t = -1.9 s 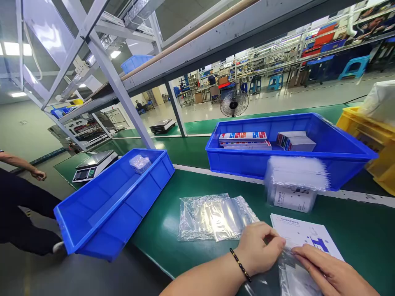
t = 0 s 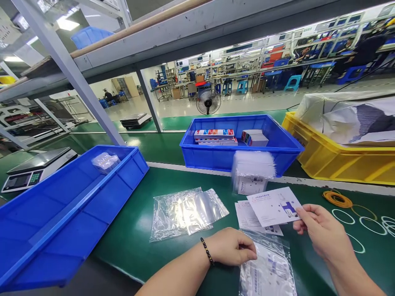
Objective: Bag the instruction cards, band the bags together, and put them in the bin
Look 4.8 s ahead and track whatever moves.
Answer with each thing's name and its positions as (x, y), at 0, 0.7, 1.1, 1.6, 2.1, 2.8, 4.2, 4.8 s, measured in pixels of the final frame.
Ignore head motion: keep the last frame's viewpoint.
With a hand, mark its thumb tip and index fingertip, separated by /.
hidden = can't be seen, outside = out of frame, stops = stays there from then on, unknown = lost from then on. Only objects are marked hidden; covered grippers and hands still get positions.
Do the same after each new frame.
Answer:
white and purple instruction card: (275, 206) (262, 276) (263, 277) (261, 275) (260, 275) (263, 269) stops
clear plastic zip bag: hidden hidden hidden hidden hidden (209, 212) (235, 228) (238, 243)
left hand: (255, 258)/(255, 262) (255, 239)/(256, 244) (257, 233)/(247, 235) (253, 238)/(247, 239) (255, 240)/(253, 240) (214, 217)/(218, 211) (246, 237)/(239, 246) (243, 225)/(246, 226)
right hand: (292, 204)/(297, 210) (261, 242)/(263, 255) (263, 240)/(255, 235) (258, 235)/(266, 247) (257, 236)/(266, 250) (261, 227)/(264, 235) (249, 231)/(259, 246) (255, 235)/(250, 240)

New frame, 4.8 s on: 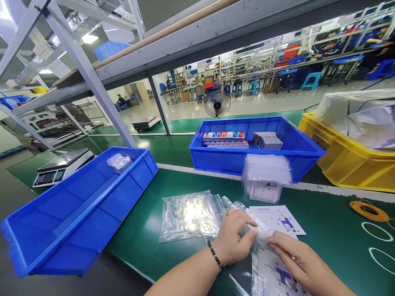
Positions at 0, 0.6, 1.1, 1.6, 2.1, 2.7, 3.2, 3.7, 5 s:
clear plastic zip bag: (250, 251) (283, 276) (280, 276) (282, 280) (283, 280) (283, 276) (286, 279) (286, 279) hidden
white and purple instruction card: (278, 220) (277, 223) (296, 208) (276, 283) (276, 284) (276, 283) (281, 278) (281, 278) hidden
clear plastic zip bag: hidden hidden hidden hidden hidden hidden (227, 219) (245, 229) (238, 229)
left hand: (255, 233)/(259, 233) (262, 255)/(260, 260) (266, 261)/(270, 265) (268, 247)/(267, 252) (268, 243)/(258, 245) (263, 243)/(261, 243) (232, 232)/(237, 228) (250, 231)/(254, 231) (252, 237)/(251, 244)
right hand: (269, 244)/(263, 249) (282, 223)/(292, 223) (317, 213)/(317, 216) (281, 251)/(287, 265) (277, 252)/(271, 243) (271, 245)/(282, 260) (276, 236)/(279, 240) (266, 227)/(260, 211) unknown

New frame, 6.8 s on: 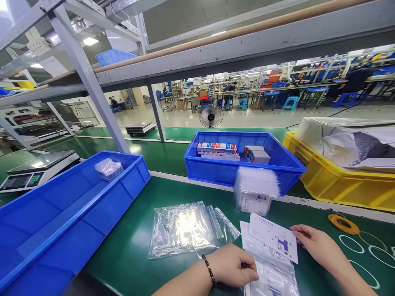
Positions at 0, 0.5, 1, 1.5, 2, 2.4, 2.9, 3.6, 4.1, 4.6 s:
clear plastic zip bag: (272, 273) (270, 275) (269, 282) (271, 290) outside outside outside outside (273, 290) (273, 290)
white and purple instruction card: (273, 238) (271, 239) (270, 238) (292, 231) (279, 279) (271, 295) outside outside (269, 294) (269, 294)
left hand: (256, 278)/(256, 281) (257, 281)/(255, 284) (257, 281)/(255, 284) (258, 283)/(259, 285) (262, 278)/(263, 283) (260, 260)/(260, 267) (266, 261)/(252, 261) (258, 265)/(254, 267) (227, 237)/(227, 231) (224, 238)/(225, 233)
right hand: (292, 229)/(289, 232) (285, 234)/(290, 233) (278, 250)/(282, 240) (301, 224)/(306, 223) (272, 247)/(278, 250) (269, 278)/(261, 269) (276, 276)/(267, 263) (258, 261)/(266, 274) (265, 247)/(267, 253) (256, 248)/(257, 259)

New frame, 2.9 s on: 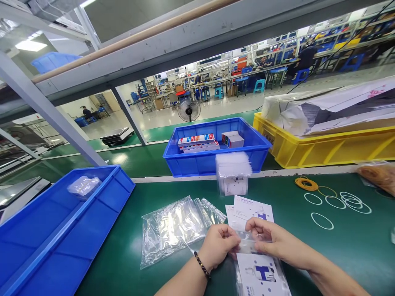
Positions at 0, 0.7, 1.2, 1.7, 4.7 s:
clear plastic zip bag: (261, 267) (257, 268) (255, 260) (255, 260) hidden
white and purple instruction card: (259, 277) (253, 275) (253, 264) (253, 264) hidden
clear plastic zip bag: hidden hidden (211, 215) (206, 213) (237, 245)
left hand: (245, 237)/(236, 240) (241, 241)/(238, 245) (214, 224)/(214, 218) (212, 225)/(213, 221) (235, 244)/(231, 241)
right hand: (255, 247)/(248, 237) (240, 238)/(248, 247) (246, 223)/(249, 228) (238, 227)/(241, 236) unknown

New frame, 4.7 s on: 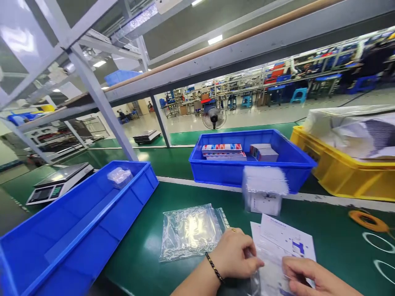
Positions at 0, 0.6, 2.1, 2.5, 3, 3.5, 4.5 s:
clear plastic zip bag: (265, 271) (296, 288) (285, 282) (287, 285) (285, 282) (277, 286) (277, 286)
white and purple instruction card: (288, 238) (289, 239) (283, 293) (280, 294) (283, 295) outside outside
clear plastic zip bag: hidden hidden hidden hidden hidden (219, 224) (246, 252)
left hand: (264, 268)/(259, 263) (269, 275)/(268, 279) (277, 264)/(267, 259) (271, 261)/(265, 262) (257, 246)/(258, 254) (238, 236)/(232, 228) (260, 246)/(259, 255)

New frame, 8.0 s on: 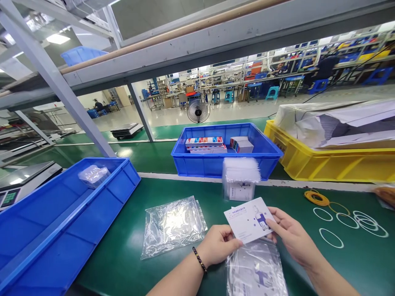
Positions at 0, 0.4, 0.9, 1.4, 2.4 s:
clear plastic zip bag: (256, 268) (258, 274) (259, 268) (258, 264) (254, 259)
white and purple instruction card: (250, 220) (258, 251) (255, 270) (252, 266) (256, 268)
left hand: (243, 242)/(239, 247) (248, 250)/(245, 254) (244, 239)/(237, 238) (242, 236)/(234, 242) (216, 227)/(210, 205)
right hand: (264, 216)/(257, 209) (261, 224)/(258, 224) (255, 252)/(248, 240) (250, 243)/(250, 241) (256, 221)/(259, 230)

